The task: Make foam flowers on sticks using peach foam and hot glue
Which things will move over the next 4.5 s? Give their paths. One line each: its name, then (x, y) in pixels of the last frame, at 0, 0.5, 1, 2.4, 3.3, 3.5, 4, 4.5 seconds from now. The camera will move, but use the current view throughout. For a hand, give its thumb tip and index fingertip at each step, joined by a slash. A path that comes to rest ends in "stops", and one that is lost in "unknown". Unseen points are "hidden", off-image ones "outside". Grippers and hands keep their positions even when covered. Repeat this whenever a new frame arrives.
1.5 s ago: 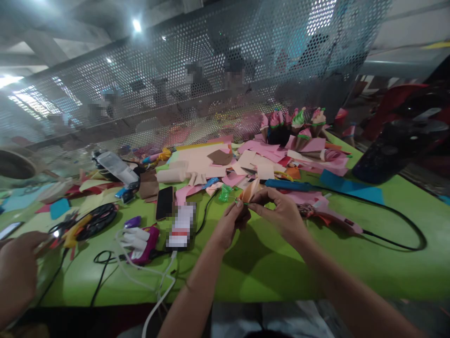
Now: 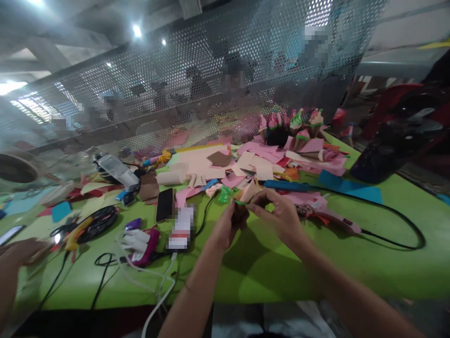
left hand: (234, 195)/(245, 206) (233, 195)/(242, 208) (233, 195)/(239, 214) (233, 197)/(243, 212) (237, 199)/(242, 207) (235, 198)/(242, 209) (233, 195)/(242, 213) (236, 196)/(245, 211)

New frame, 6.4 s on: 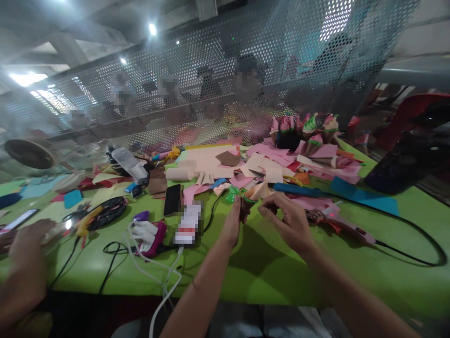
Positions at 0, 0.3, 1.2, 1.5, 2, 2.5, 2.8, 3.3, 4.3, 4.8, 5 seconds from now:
peach foam swirl on brown cone: (250, 199) (253, 198) (251, 195) (251, 195) (251, 195) (243, 193) (243, 193) stops
left hand: (239, 195)/(252, 204) (247, 198)/(247, 199) (248, 197)/(250, 198) (246, 197)/(251, 201) (245, 197)/(247, 198) (238, 195)/(245, 207) (238, 193)/(247, 204) (239, 194)/(247, 205) (240, 195)/(242, 195) (236, 195)/(244, 199) unknown
right hand: (259, 207)/(262, 211) (259, 208)/(262, 212) (258, 208)/(262, 213) (259, 208)/(262, 212) (260, 208)/(263, 212) (250, 223)/(245, 217) (249, 223)/(244, 218) (249, 222)/(245, 215) (250, 220)/(246, 215) stops

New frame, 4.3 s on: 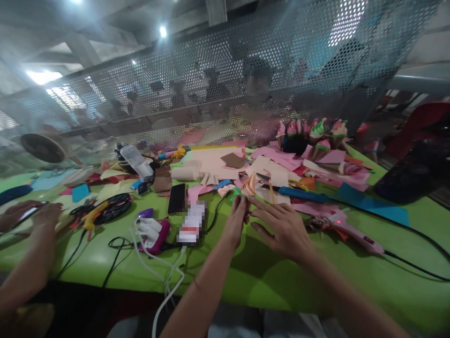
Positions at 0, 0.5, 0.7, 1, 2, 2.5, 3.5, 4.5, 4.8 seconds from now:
peach foam swirl on brown cone: (248, 193) (247, 193) (246, 192) (249, 193) (254, 198) (248, 209) (248, 209) hidden hidden
thin wooden stick: (271, 192) (270, 192) (270, 193) (270, 193) hidden hidden hidden (271, 204) (274, 198)
right hand: (254, 222)/(251, 217) (255, 223)/(252, 219) (256, 223)/(252, 221) (257, 224)/(252, 221) (270, 212)/(262, 206) (272, 209)/(265, 204) (276, 203)/(270, 200) (268, 201)/(265, 197) (271, 199)/(272, 198)

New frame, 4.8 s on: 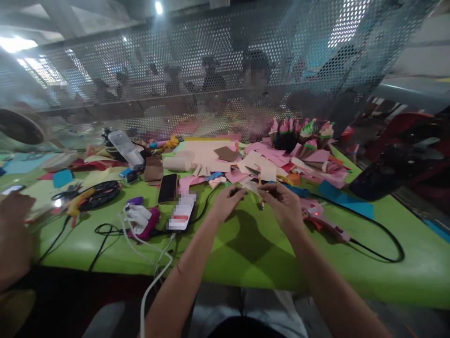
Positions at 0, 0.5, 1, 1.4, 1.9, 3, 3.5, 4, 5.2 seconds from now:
peach foam swirl on brown cone: hidden (239, 193) (244, 192) (249, 190) (251, 192) (253, 192) (255, 196) (254, 195) (252, 192)
left hand: (246, 190)/(244, 196) (237, 202)/(230, 197) unknown
right hand: (258, 191)/(259, 190) (260, 190)/(264, 187) (274, 181)/(276, 179) (277, 180)/(278, 177) (275, 181)/(276, 178) (274, 182)/(276, 180) (272, 187)/(278, 183) (270, 185)/(275, 183) (274, 180)/(270, 177)

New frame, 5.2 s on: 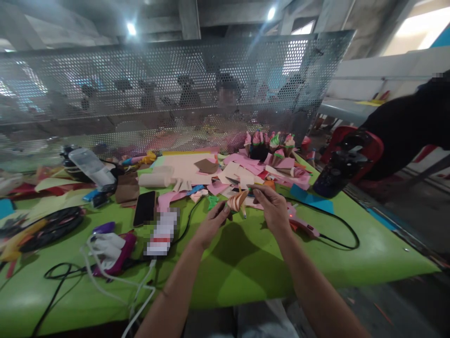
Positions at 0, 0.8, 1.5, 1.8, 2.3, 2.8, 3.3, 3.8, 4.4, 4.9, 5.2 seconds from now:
peach foam swirl on brown cone: (234, 204) (235, 204) (236, 206) (236, 205) (236, 204) (236, 204) (237, 205) (235, 204) (236, 204) (226, 205) (225, 209)
left hand: (230, 206)/(231, 203) (236, 209)/(236, 203) (232, 208)/(234, 206) (231, 208)/(234, 206) (236, 209)/(236, 202) (236, 210)/(236, 203) (231, 208)/(234, 204) (230, 207)/(232, 203) (237, 211)/(236, 201) (230, 216)/(231, 211) (229, 218)/(219, 205)
right hand: (252, 191)/(249, 187) (252, 191)/(251, 194) (252, 193)/(251, 190) (254, 191)/(250, 189) (253, 191)/(252, 192) (252, 191)/(250, 190) (251, 193)/(249, 189) (252, 192)/(248, 186) (250, 192)/(248, 189) (260, 186)/(254, 185) (259, 187)/(254, 187)

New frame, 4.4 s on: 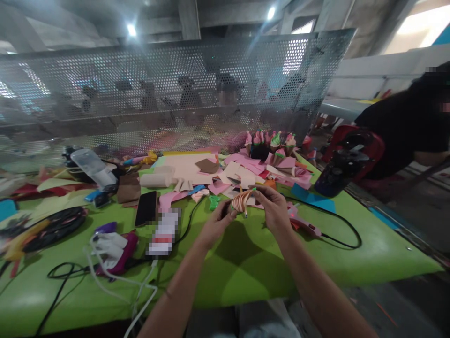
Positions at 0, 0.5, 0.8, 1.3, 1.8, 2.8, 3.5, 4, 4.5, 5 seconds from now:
peach foam swirl on brown cone: (238, 204) (227, 205) (227, 209) (224, 216) stops
thin wooden stick: (243, 200) (243, 200) (244, 202) (243, 201) (242, 203) (235, 196) hidden hidden (238, 209) (237, 208)
small green plastic packet: (214, 202) (214, 202) (214, 202) (214, 201) (209, 191) (220, 195) (222, 197) hidden hidden hidden
left hand: (239, 211)/(238, 201) (231, 216)/(232, 211) (230, 218)/(220, 205) (217, 206)/(211, 197) (213, 200)/(205, 183) (224, 199)/(223, 188) (220, 201)/(225, 200) (221, 203)/(227, 204) (219, 201)/(221, 202) (211, 204)/(210, 193)
right hand: (252, 191)/(250, 188) (262, 186)/(256, 184) (260, 187)/(255, 186) (256, 189)/(252, 190) (242, 199)/(242, 195) (223, 198)/(225, 197) (223, 200)/(222, 197) (223, 199)/(223, 200) (223, 198)/(227, 198) (226, 197)/(227, 193)

